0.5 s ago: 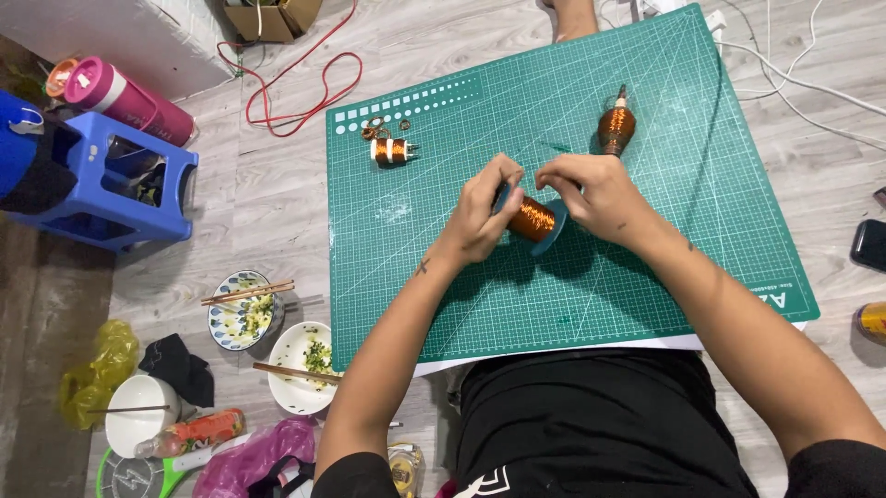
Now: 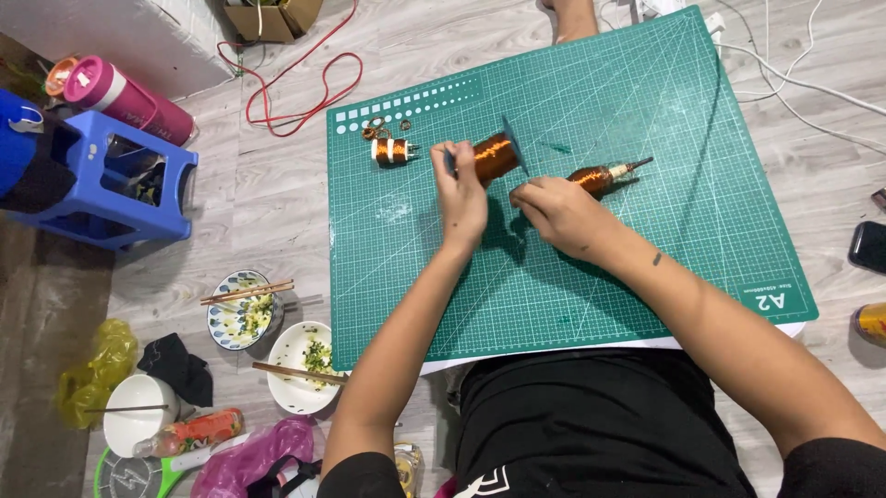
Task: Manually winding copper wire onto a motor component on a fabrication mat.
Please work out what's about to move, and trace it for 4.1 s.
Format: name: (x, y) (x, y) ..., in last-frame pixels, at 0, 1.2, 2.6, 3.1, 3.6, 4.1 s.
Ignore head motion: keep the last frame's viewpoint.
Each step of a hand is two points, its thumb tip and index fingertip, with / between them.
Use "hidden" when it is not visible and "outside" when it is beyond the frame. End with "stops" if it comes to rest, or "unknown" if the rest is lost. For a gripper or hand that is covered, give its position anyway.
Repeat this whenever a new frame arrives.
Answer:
blue spool of copper wire: (491, 156) (505, 180) (496, 182) (496, 185) (492, 181) (477, 173)
copper-wound motor rotor with shaft: (591, 181) (591, 181) hidden (563, 182) stops
left hand: (463, 141)/(468, 153) (530, 200)/(516, 164) (519, 204)/(510, 187) (516, 206)/(513, 178) (514, 202)/(507, 178) (510, 191)/(495, 170)
right hand: (520, 199)/(518, 205) (533, 204)/(533, 200) (543, 179)/(543, 174) (616, 172)/(599, 152) (607, 182)/(599, 180) (607, 177)/(592, 178)

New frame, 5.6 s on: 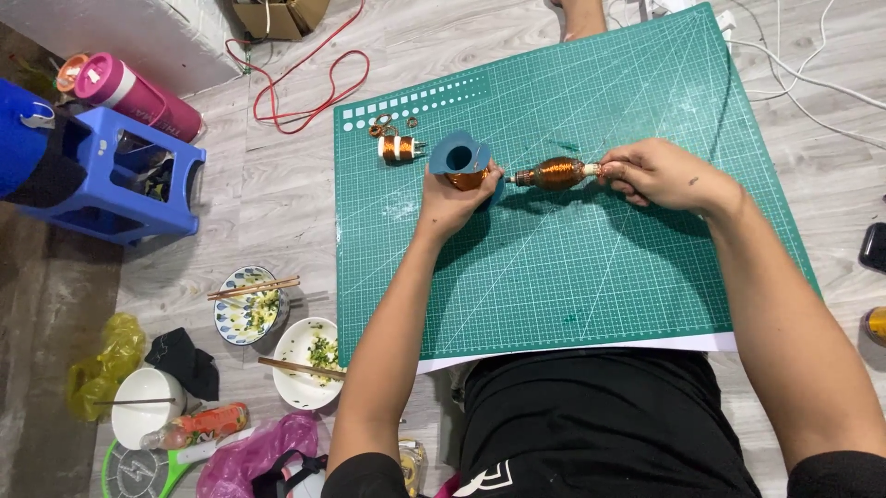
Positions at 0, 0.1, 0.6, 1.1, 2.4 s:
blue spool of copper wire: (464, 166) (466, 167) (446, 154) (457, 164) (408, 147)
copper-wound motor rotor with shaft: (559, 173) (557, 172) (563, 174) (562, 206) (605, 88)
left hand: (500, 174)/(490, 161) (503, 178)/(494, 166) (483, 163)/(465, 149) (487, 177)/(475, 157) (445, 152)/(432, 142)
right hand: (604, 170)/(603, 191) (603, 170)/(603, 191) (607, 168)/(602, 189) (606, 191)/(606, 212) (643, 114)/(637, 132)

